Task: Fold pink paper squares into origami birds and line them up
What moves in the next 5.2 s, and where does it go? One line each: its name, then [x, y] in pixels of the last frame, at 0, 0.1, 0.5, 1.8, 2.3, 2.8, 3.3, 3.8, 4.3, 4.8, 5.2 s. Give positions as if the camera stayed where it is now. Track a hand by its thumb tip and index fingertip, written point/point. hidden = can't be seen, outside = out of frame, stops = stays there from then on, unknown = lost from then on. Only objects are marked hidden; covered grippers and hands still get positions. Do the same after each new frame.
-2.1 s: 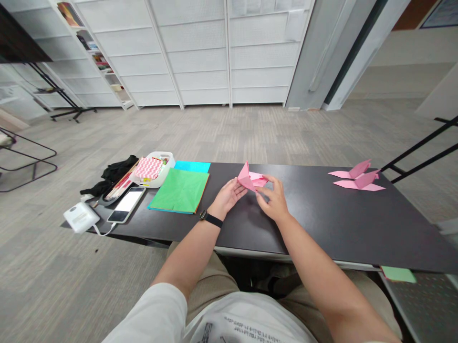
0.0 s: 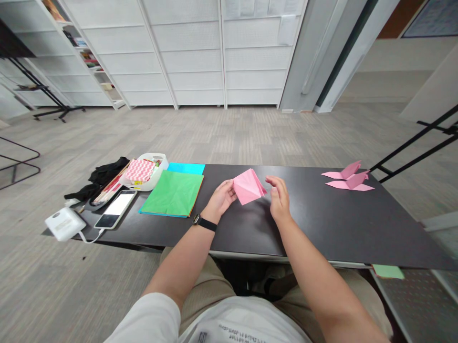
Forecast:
pink origami paper: [248, 187] [246, 186] [246, 207] [253, 207] [254, 207] [254, 206] [257, 206] [249, 196] [249, 193] [255, 198] [255, 197]
left hand: [233, 181]/[233, 183] [230, 179]/[230, 181] [245, 189]/[244, 187] [244, 202]/[252, 198] [249, 201]/[251, 189] [255, 207]/[255, 192] [254, 206]/[255, 193] [246, 197]/[246, 197] [245, 196]/[249, 195] [249, 202]/[253, 201] [250, 203]/[256, 202]
right hand: [273, 188]/[265, 179] [279, 183]/[270, 177] [264, 184]/[254, 187] [256, 196]/[254, 192] [256, 197]/[254, 192] [256, 196]/[255, 194] [275, 212]/[270, 207] [267, 186]/[262, 181] [263, 194]/[255, 191] [265, 198]/[259, 197] [266, 198]/[261, 196]

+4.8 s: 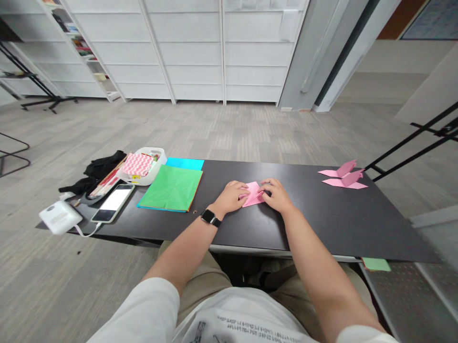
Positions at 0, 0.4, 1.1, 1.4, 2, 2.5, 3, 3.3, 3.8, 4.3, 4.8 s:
left hand: [247, 197]/[251, 196] [248, 198]/[254, 198] [251, 199]/[250, 199] [249, 200]/[252, 196] [251, 199]/[253, 195] [248, 194]/[253, 193] [248, 195]/[253, 194] [248, 195]/[253, 193] [251, 201]/[254, 192] [234, 186]/[241, 182] [238, 189]/[242, 188]
right hand: [262, 194]/[257, 193] [263, 194]/[258, 192] [261, 189]/[261, 190] [260, 189]/[261, 190] [258, 188]/[258, 189] [258, 189]/[258, 189] [251, 205]/[257, 189] [261, 190]/[260, 187] [261, 190]/[260, 184] [258, 191]/[255, 189] [260, 191]/[256, 189]

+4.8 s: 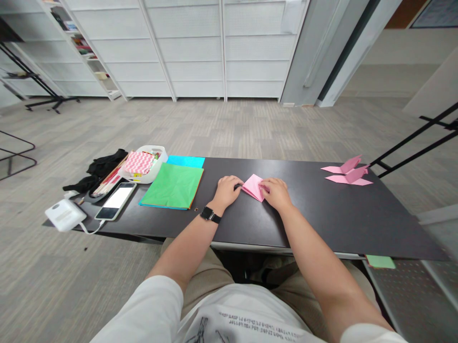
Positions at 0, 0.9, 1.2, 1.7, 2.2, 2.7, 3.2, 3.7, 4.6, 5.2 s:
pink origami paper: [253, 188] [248, 193] [248, 193] [248, 191] [248, 190] [248, 190] [247, 190] [247, 192] [250, 195] [250, 198]
left hand: [240, 187]/[244, 186] [243, 187]/[241, 187] [242, 187]/[242, 187] [243, 186]/[243, 186] [244, 192]/[246, 185] [244, 201]/[244, 184] [242, 190]/[243, 185] [243, 188]/[244, 184] [246, 186]/[247, 187] [247, 190]/[249, 190]
right hand: [261, 189]/[258, 186] [254, 196]/[251, 192] [254, 196]/[251, 193] [251, 192]/[249, 190] [251, 191]/[249, 188] [250, 193]/[250, 188] [251, 193]/[247, 188] [252, 195]/[246, 189] [255, 187]/[253, 187] [254, 190]/[252, 190]

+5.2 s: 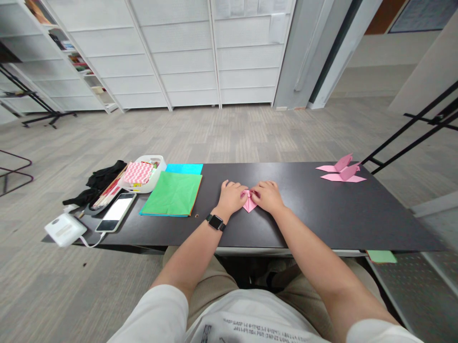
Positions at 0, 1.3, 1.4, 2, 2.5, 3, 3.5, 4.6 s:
right hand: [253, 193]/[250, 193] [256, 192]/[254, 193] [264, 189]/[263, 191] [257, 195]/[253, 190] [257, 194]/[253, 189] [254, 194]/[251, 190] [258, 195]/[254, 193] [260, 192]/[255, 189]

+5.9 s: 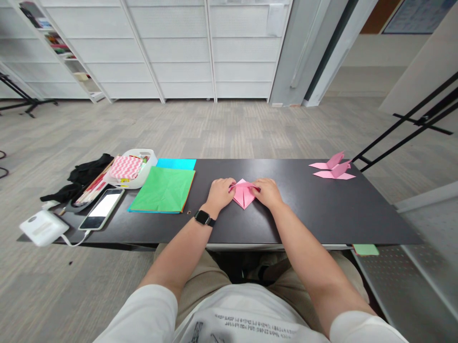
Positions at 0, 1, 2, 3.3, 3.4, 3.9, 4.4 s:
pink origami paper: [243, 193] [249, 193] [244, 182] [248, 184] [248, 184] [246, 186] [243, 180]
left hand: [234, 188]/[236, 186] [240, 188]/[240, 186] [228, 184]/[230, 181] [244, 198]/[242, 194] [244, 196]/[242, 195] [239, 190]/[236, 191] [249, 200]/[249, 199]
right hand: [251, 188]/[247, 188] [256, 186]/[251, 183] [261, 182]/[255, 177] [258, 188]/[253, 189] [259, 189]/[254, 189] [257, 187]/[255, 187] [255, 187]/[255, 186]

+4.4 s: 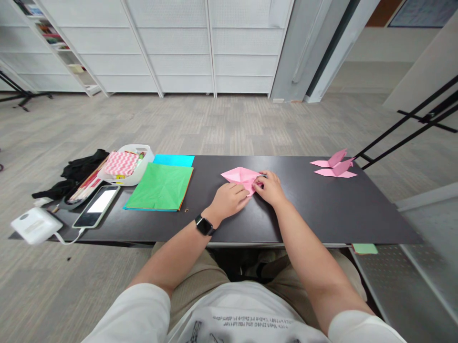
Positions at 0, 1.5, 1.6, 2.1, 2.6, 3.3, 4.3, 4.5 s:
left hand: [248, 198]/[249, 197] [243, 194]/[246, 193] [243, 194]/[246, 193] [246, 198]/[248, 189] [233, 194]/[237, 189] [217, 176]/[219, 177] [233, 178]/[230, 180] [229, 178]/[230, 180]
right hand: [254, 185]/[254, 184] [264, 181]/[273, 172] [270, 180]/[277, 171] [251, 188]/[247, 187] [251, 189]/[245, 187] [248, 189]/[248, 191] [244, 188]/[242, 187] [251, 185]/[245, 185]

